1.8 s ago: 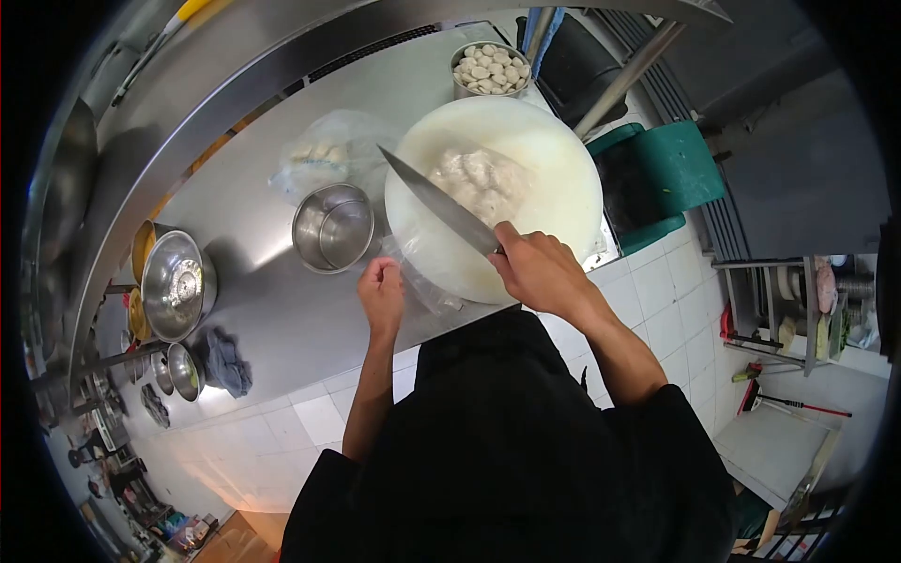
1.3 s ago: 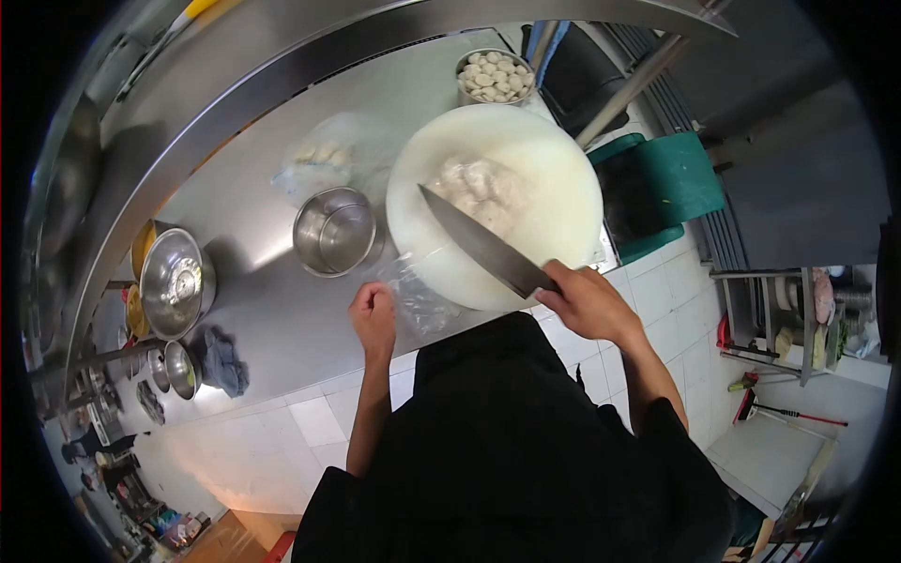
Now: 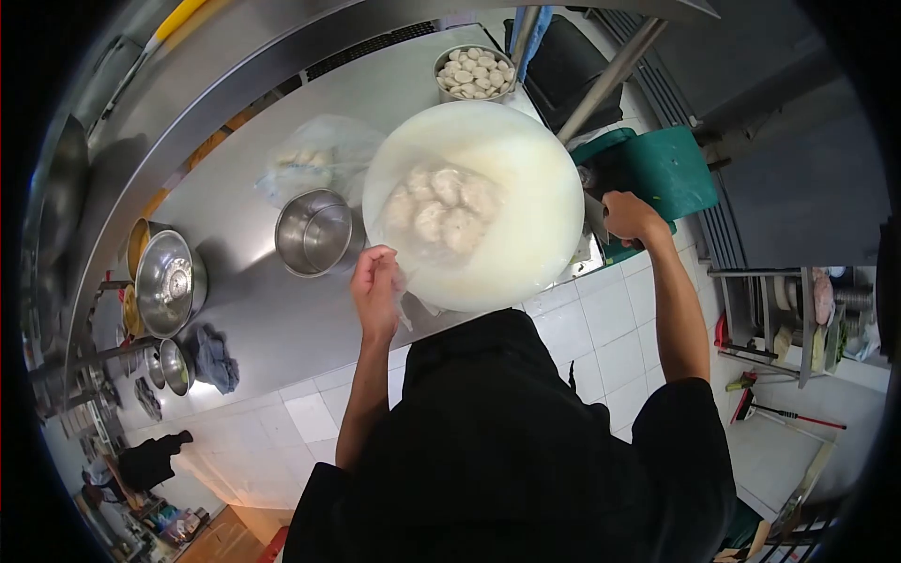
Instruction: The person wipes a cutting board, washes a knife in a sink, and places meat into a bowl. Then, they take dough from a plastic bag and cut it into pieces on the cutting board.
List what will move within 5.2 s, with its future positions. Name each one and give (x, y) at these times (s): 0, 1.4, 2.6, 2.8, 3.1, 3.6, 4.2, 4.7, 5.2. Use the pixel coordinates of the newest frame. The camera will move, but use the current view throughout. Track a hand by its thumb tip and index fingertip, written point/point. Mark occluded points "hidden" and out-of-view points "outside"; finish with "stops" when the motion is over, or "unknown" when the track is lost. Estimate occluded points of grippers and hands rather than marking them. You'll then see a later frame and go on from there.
clear plastic bag of dough rounds: (441, 208) (441, 208) (461, 146) (457, 157) stops
clear plastic scrap: (400, 293) (621, 231) hidden hidden hidden hidden hidden hidden hidden
round pale dough piece: hidden hidden hidden (430, 193) (410, 225) (414, 234) (398, 222) (400, 237) (393, 235)
left hand: (389, 257)/(392, 256) (437, 282)/(431, 268) (451, 180)/(430, 132) (442, 208)/(420, 162) (417, 239)/(397, 199) (422, 240)/(404, 220) (403, 233)/(384, 199) (408, 246)/(395, 218) (401, 244)/(390, 219)
right hand: (614, 222)/(616, 218) (647, 220)/(654, 198) (488, 163)/(480, 147) (509, 172)/(497, 147) (613, 190)/(622, 166) (602, 208)/(613, 190) (616, 210)/(624, 194) (617, 222)/(625, 208) unknown

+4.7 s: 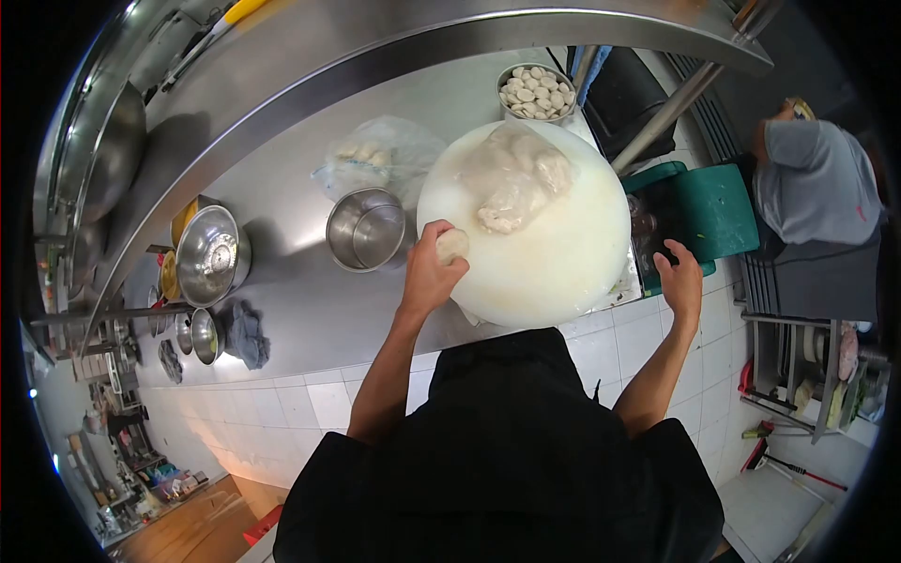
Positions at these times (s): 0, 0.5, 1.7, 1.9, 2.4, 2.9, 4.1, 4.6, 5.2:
large kitchen knife with brown handle: hidden hidden hidden hidden (636, 211) (659, 230) (715, 311) (552, 266) (484, 234)
round pale dough piece: (452, 246) (445, 244) (456, 214) (461, 227) (417, 237) (423, 231) (449, 206) (457, 212) (461, 219)
left hand: (459, 256)/(449, 227) (452, 253)/(445, 227) (457, 218)/(442, 186) (452, 236)/(456, 213) (416, 247)/(411, 221) (411, 228)/(413, 212) (429, 183)/(445, 180) (440, 180)/(457, 192) (436, 190)/(459, 199)

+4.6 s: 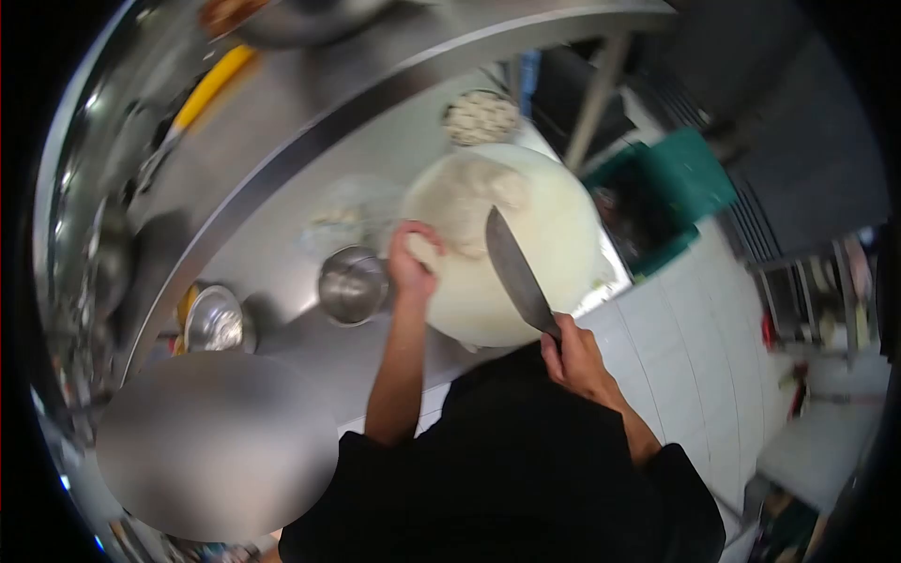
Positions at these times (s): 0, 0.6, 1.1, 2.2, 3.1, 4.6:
large kitchen knife with brown handle: (520, 279) (449, 264) (444, 266) (435, 259) stops
round pale dough piece: (424, 251) (431, 255) (429, 256) (412, 240) (416, 237) (445, 264)
left hand: (402, 225)/(419, 232) (402, 234)/(425, 237) (399, 231)/(431, 238) (415, 255)/(415, 218) (431, 258)/(415, 205) (444, 275)/(441, 267)
right hand: (543, 338)/(547, 320) (487, 313)/(490, 301) (482, 317)/(489, 309) (478, 316)/(481, 301) (481, 310)/(484, 299) (501, 310)/(501, 301)

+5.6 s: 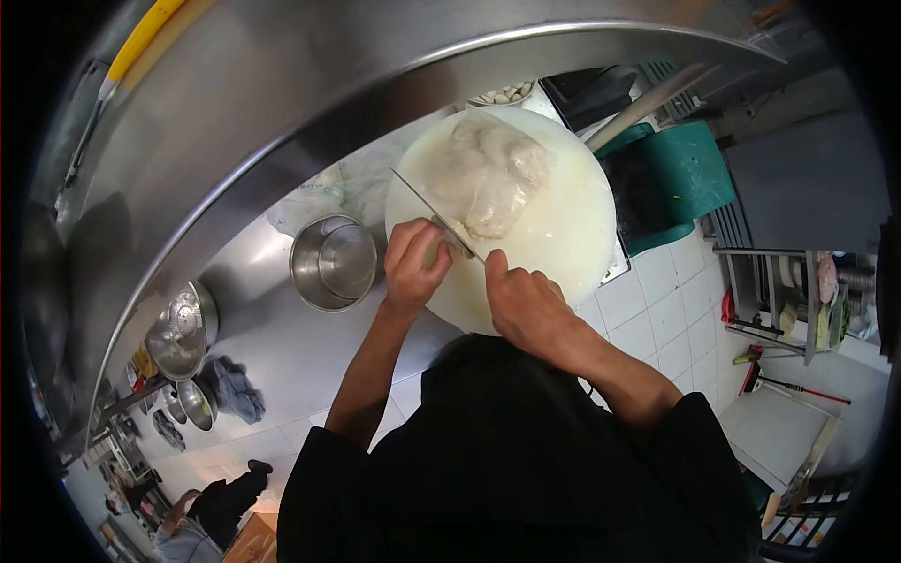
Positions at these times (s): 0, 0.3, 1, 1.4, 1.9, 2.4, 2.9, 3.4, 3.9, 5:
large kitchen knife with brown handle: (445, 225) (441, 222) (589, 253) (624, 271) (630, 263) (619, 275) (591, 245) (592, 239) (531, 238) (466, 256)
clear plastic bag of dough rounds: (490, 176) (490, 176) (490, 176) (490, 176) (536, 164) stops
round pale dough piece: (443, 242) (446, 242) (464, 236) (449, 254) (446, 253) (446, 253) (466, 238) (469, 261) stops
left hand: (440, 242)/(438, 229) (439, 240)/(437, 227) (451, 249)/(461, 224) (449, 267)/(427, 237) (537, 218)/(519, 166) (430, 250)/(415, 208) (478, 244)/(462, 215) (486, 287)/(449, 255) (479, 282)/(466, 252) (451, 281)/(462, 271)
right hand: (505, 291)/(508, 282) (496, 283)/(499, 269) (602, 304)/(605, 300) (634, 318)/(627, 304) (638, 313)/(638, 307) (626, 340)/(626, 319) (620, 307)/(617, 289) (630, 289)/(622, 268) (575, 270)/(577, 258) (528, 320)/(529, 308)

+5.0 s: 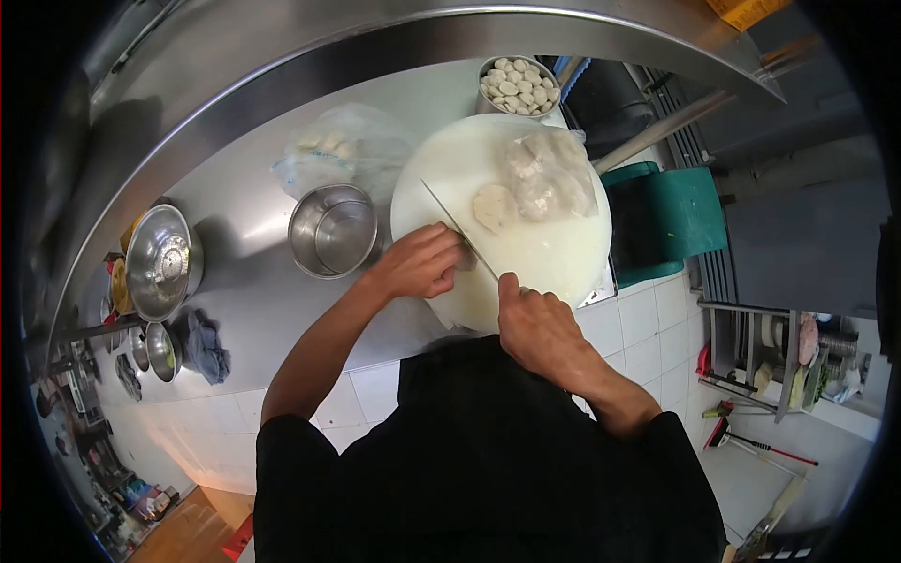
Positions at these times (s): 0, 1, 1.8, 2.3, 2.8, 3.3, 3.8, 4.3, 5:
large kitchen knife with brown handle: (466, 239) (455, 237) (454, 239) (441, 230) (450, 246) (442, 237) (590, 253) (592, 270) (595, 265)
round pale dough piece: (463, 255) (462, 253) (456, 251) (463, 239) (462, 241) (461, 236) (467, 247) (449, 247) (338, 232)
left hand: (445, 266)/(458, 257) (439, 267)/(449, 260) (434, 268)/(439, 265) (435, 267)/(441, 262) (426, 268)/(437, 264) (429, 269)/(435, 265) (445, 257)/(489, 235) (446, 267)/(454, 231) (325, 222)/(322, 193)
right hand: (515, 312)/(518, 300) (505, 308)/(508, 295) (501, 298)/(506, 282) (486, 288)/(491, 275) (496, 301)/(501, 283) (479, 285)/(488, 273) (597, 302)/(593, 289) (600, 318)/(596, 306) (604, 313)/(598, 297)

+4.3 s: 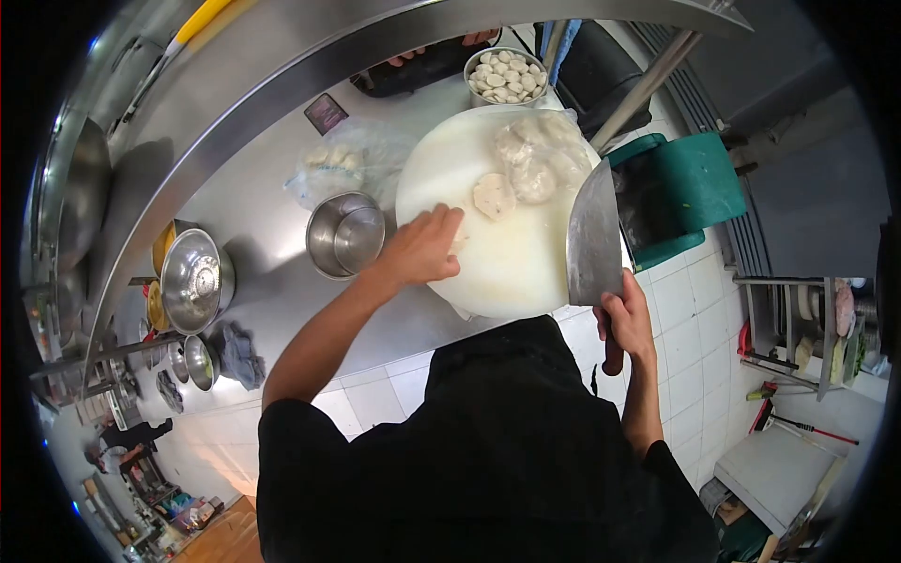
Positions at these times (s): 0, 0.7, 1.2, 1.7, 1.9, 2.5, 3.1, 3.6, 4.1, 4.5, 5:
large kitchen knife with brown handle: (594, 245) (598, 240) (612, 239) (569, 238) (554, 236) (496, 220) (458, 212) (458, 229) (443, 216) (484, 209) (446, 232)
round pale dough piece: (456, 239) (352, 237) stops
round pale dough half: (493, 196) (493, 196) (490, 192) (458, 221) (460, 229) (470, 243) (473, 244) (465, 250) stops
left hand: (449, 257)/(454, 222) (335, 228)/(330, 202) (517, 209)/(504, 171) (462, 253)/(463, 230) (445, 238)/(445, 204) (462, 271)/(467, 249) (454, 262)/(466, 246) (447, 262)/(458, 254) (449, 265)/(462, 252) (443, 265)/(451, 252) (448, 265)/(452, 256)
right hand: (607, 293)/(603, 281) (611, 289)/(604, 273) (612, 302)/(614, 271) (592, 303)/(587, 274) (584, 290)/(579, 277) (539, 271)/(541, 256) (505, 264)/(508, 249) (512, 284)/(511, 266) (491, 272)/(494, 260) (516, 259)/(524, 244) (496, 286)/(500, 272)

